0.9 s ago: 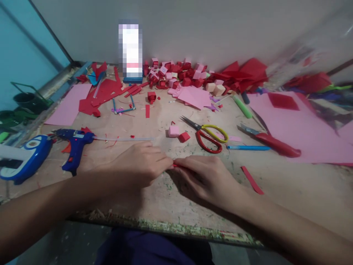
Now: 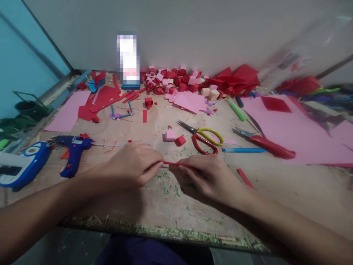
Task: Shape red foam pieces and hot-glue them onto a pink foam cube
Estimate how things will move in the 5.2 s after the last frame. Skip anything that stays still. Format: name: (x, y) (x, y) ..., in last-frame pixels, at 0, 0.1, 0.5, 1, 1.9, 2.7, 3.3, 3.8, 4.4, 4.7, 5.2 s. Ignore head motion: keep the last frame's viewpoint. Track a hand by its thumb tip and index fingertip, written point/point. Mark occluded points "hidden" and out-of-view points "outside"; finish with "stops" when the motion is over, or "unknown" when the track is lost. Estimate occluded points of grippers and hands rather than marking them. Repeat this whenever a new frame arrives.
long folded red strip: (172, 163) (171, 166) (172, 163) (174, 161) (172, 166) (173, 163) (176, 141) (175, 138) (175, 138) (178, 147) (175, 167)
left hand: (162, 163)/(159, 166) (164, 165)/(159, 168) (162, 161)/(161, 166) (164, 162)/(161, 166) (165, 164)/(163, 169) (162, 162)/(161, 167) (154, 138)/(150, 152) (151, 131)/(145, 149) (150, 131)/(149, 141) (159, 143)/(159, 149) (170, 167)/(172, 168)
right hand: (179, 166)/(182, 180) (177, 169)/(177, 178) (182, 164)/(181, 177) (184, 162)/(178, 168) (180, 165)/(176, 174) (179, 168)/(181, 173) (203, 143)/(198, 146) (202, 140)/(201, 150) (198, 143)/(198, 151) (200, 144)/(193, 133) (181, 171)/(176, 171)

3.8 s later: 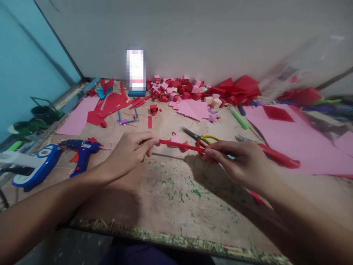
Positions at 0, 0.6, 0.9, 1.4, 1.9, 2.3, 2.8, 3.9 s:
long folded red strip: (180, 145) (180, 145) (184, 154) (181, 173) (178, 176) (172, 165) (172, 171) (171, 168)
left hand: (157, 138)/(151, 155) (157, 138)/(155, 147) (165, 149)/(165, 155) (175, 173)/(177, 174) (175, 177)/(176, 178) (170, 166)/(172, 169) (169, 172)/(174, 174) (168, 169)/(172, 169)
right hand: (207, 148)/(205, 158) (203, 150)/(202, 158) (205, 151)/(198, 141) (187, 177)/(181, 177) (185, 178)/(179, 181) (176, 167)/(173, 171) (177, 173)/(174, 176) (174, 169)/(169, 171)

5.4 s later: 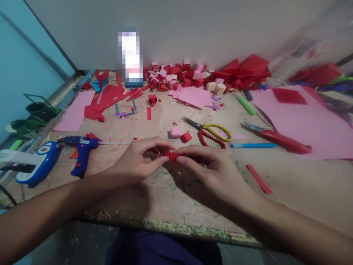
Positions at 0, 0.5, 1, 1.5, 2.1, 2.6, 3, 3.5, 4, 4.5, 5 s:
long folded red strip: (172, 156) (177, 157) (175, 157) (174, 158) (173, 153) (172, 142) (172, 152) (172, 145) (171, 159) stops
left hand: (168, 157)/(176, 150) (167, 157)/(168, 159) (169, 158)/(173, 159) (170, 159)/(172, 161) (166, 150)/(168, 146) (159, 143)/(158, 137) (163, 147)/(166, 148) (157, 140)/(162, 140) (169, 152)/(168, 162) (168, 155)/(162, 166) (163, 155)/(158, 163)
right hand: (175, 156)/(169, 158) (180, 153)/(172, 156) (178, 156)/(175, 164) (176, 158)/(175, 169) (176, 156)/(174, 159) (185, 144)/(183, 144) (181, 151)/(175, 149) (185, 145)/(178, 139) (175, 158)/(167, 151) (173, 158)/(164, 154) (177, 156)/(168, 152)

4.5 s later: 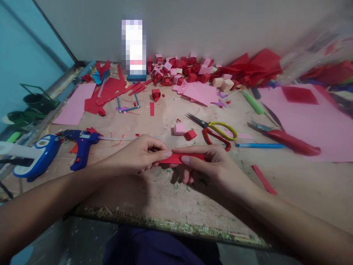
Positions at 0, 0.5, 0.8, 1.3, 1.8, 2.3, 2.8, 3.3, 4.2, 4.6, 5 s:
long folded red strip: (175, 158) (175, 157) (172, 164) (173, 164) (172, 164) (172, 164) (170, 167) (171, 167) stops
left hand: (172, 153)/(166, 164) (167, 152)/(162, 161) (172, 159)/(162, 171) (175, 161)/(168, 170) (172, 160)/(164, 171) (169, 161)/(159, 172) (168, 162)/(152, 172) (169, 163)/(158, 173) (170, 162)/(154, 173) (171, 162)/(156, 173) (170, 161)/(152, 172)
right hand: (178, 157)/(168, 151) (183, 154)/(172, 150) (174, 161)/(164, 157) (172, 160)/(165, 163) (173, 156)/(172, 170) (174, 157)/(173, 172) (173, 162)/(175, 181) (175, 164)/(175, 179) (179, 161)/(184, 179) (176, 163)/(182, 179) (177, 163)/(182, 184)

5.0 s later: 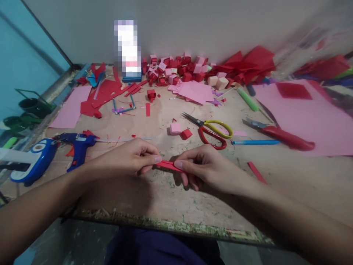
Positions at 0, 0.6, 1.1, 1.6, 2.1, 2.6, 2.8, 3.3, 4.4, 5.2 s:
long folded red strip: (168, 166) (168, 170) (171, 170) (175, 171) (170, 174) (172, 156) (172, 152) (170, 150) (172, 140) (167, 153)
left hand: (165, 161)/(148, 172) (165, 162)/(151, 174) (166, 163)/(159, 172) (164, 161)/(161, 170) (166, 164)/(162, 172) (157, 144)/(152, 156) (156, 142)/(150, 153) (159, 145)/(157, 155) (152, 129)/(140, 143) (177, 157)/(172, 153)
right hand: (171, 162)/(178, 182) (169, 169)/(177, 187) (167, 168)/(173, 183) (171, 166)/(172, 180) (171, 169)/(178, 187) (182, 157)/(183, 171) (189, 154)/(191, 168) (182, 146)/(185, 159) (191, 139)/(202, 149) (172, 154)/(173, 146)

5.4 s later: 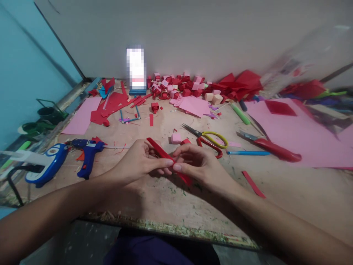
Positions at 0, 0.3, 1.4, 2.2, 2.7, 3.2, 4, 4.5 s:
long folded red strip: (170, 160) (170, 152) (173, 161) (170, 192) (169, 192) (168, 193) (169, 191) (171, 189)
left hand: (179, 163)/(172, 162) (167, 147)/(162, 149) (171, 163)/(172, 166) (175, 161)/(174, 163) (176, 166)/(175, 165) (176, 163)/(172, 164) (175, 168)/(172, 167) (175, 166)/(171, 165)
right hand: (169, 165)/(175, 160) (174, 157)/(180, 158) (174, 159)/(170, 157) (172, 160)/(174, 170) (171, 164)/(172, 176) (168, 167)/(168, 176) (166, 170)/(165, 181) (168, 169)/(166, 179)

